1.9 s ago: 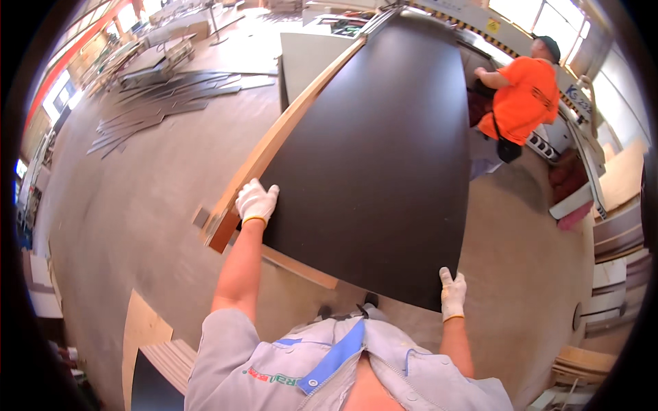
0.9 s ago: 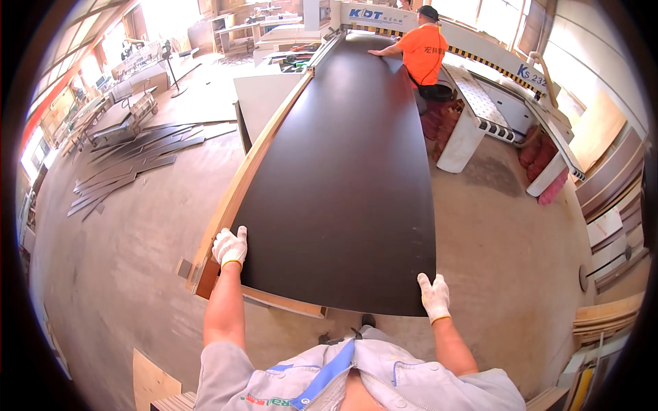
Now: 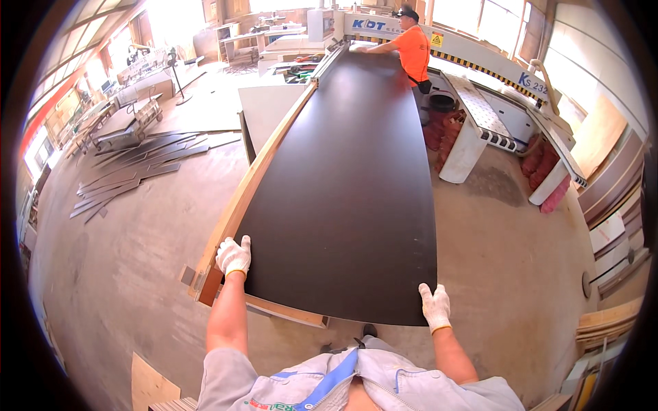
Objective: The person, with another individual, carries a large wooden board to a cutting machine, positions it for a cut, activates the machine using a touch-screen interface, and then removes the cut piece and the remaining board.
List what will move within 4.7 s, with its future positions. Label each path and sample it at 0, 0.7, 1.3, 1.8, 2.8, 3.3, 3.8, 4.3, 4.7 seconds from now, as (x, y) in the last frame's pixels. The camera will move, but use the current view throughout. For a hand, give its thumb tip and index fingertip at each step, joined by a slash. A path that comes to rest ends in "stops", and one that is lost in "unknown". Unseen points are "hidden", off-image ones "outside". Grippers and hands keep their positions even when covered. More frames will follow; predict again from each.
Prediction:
large black laminated board: (347, 187) (349, 184) (349, 183) (349, 184) (349, 184) (362, 192) (359, 193) (360, 180) (365, 184)
right hand: (422, 285)/(432, 288) (426, 282)/(435, 288) (426, 282)/(434, 287) (426, 282)/(435, 287) (425, 283)/(435, 287) (426, 282)/(436, 289) (423, 282)/(432, 288) (424, 285)/(432, 288) (420, 319)/(415, 322)

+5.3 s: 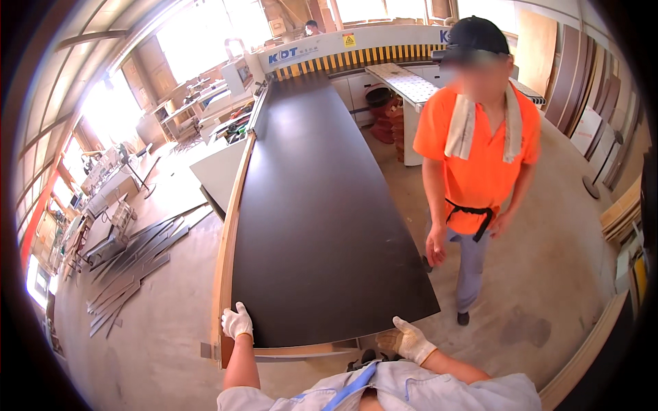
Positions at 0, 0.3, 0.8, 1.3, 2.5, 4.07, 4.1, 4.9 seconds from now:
large black laminated board: (316, 211) (314, 212) (319, 210) (400, 197) (425, 83) (343, 86) (343, 86) (331, 128)
left hand: (238, 303)/(230, 313) (239, 304)/(230, 312) (246, 306)/(235, 313) (342, 307)/(344, 313) (409, 155)/(411, 163) (341, 117)/(344, 122) (336, 119)/(340, 124) (330, 197)/(330, 201)
right hand: (395, 318)/(382, 326) (395, 318)/(381, 322) (401, 316)/(392, 316) (501, 270)/(494, 270) (535, 178)/(532, 182) (389, 105)/(386, 112) (391, 106)/(388, 112) (422, 133)/(420, 141)

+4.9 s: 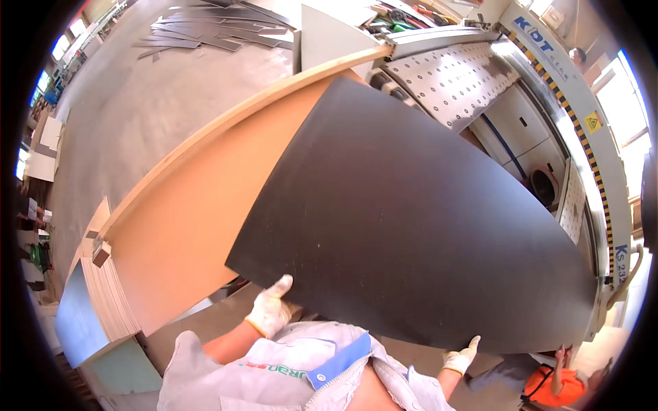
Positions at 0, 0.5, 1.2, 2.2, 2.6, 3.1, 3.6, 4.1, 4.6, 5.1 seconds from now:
large black laminated board: (432, 226) (348, 350) (228, 393) outside outside outside outside (148, 387) (164, 344) (146, 304)
left hand: (290, 277)/(295, 269) (186, 329)/(196, 319) (174, 370)/(181, 363) (164, 350)/(175, 347) (159, 343)/(173, 344) (156, 355)/(164, 350) (136, 302)/(143, 301) (160, 224)/(166, 222) (171, 226)/(177, 226) (161, 251)/(170, 249)
right hand: (480, 334)/(470, 328) (441, 357)/(436, 349) outside/(346, 398) outside outside outside outside (257, 406)/(257, 403) (268, 386)/(271, 381) (279, 395)/(283, 388)

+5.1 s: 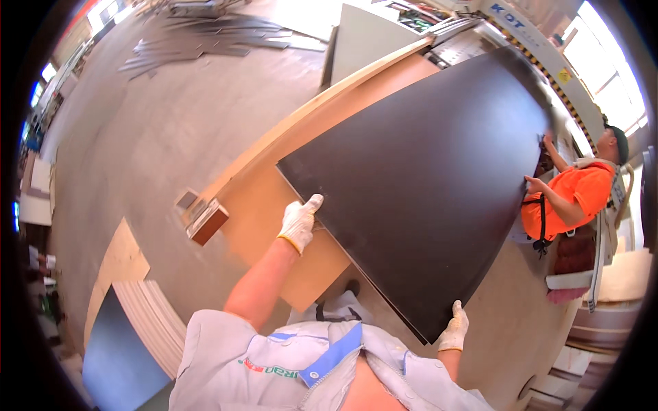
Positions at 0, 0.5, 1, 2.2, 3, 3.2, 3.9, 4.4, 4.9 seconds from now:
large black laminated board: (432, 180) (415, 178) (415, 176) (392, 202) (390, 193) (390, 189) (423, 190) (429, 189) (440, 191)
left hand: (319, 195)/(314, 201) (300, 213)/(283, 228) (269, 220)/(265, 225) (249, 195)/(250, 185) (249, 187)/(250, 184) (252, 197)/(255, 194) (254, 192)/(251, 187) (243, 187)/(239, 189) (249, 184)/(244, 187)
right hand: (458, 302)/(451, 301) (456, 306)/(446, 305) (454, 299)/(444, 299) (439, 320)/(431, 320) (441, 320)/(437, 326) (439, 324)/(437, 329) (434, 317)/(431, 322) (426, 317)/(424, 323) (427, 320)/(424, 327)

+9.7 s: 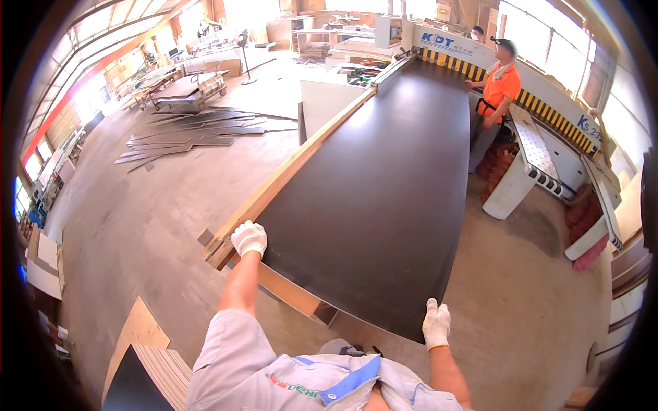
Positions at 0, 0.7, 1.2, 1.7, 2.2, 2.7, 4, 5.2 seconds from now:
large black laminated board: (387, 192) (383, 187) (389, 190) (399, 207) (336, 305) outside hidden hidden
left hand: (255, 224)/(251, 228) (257, 225)/(252, 230) (255, 226)/(249, 230) (271, 251)/(268, 254) (234, 308)/(231, 308) (187, 403)/(191, 401) unknown
right hand: (432, 299)/(435, 310) (434, 299)/(433, 308) (430, 303)/(422, 309) (459, 314)/(450, 318) unknown

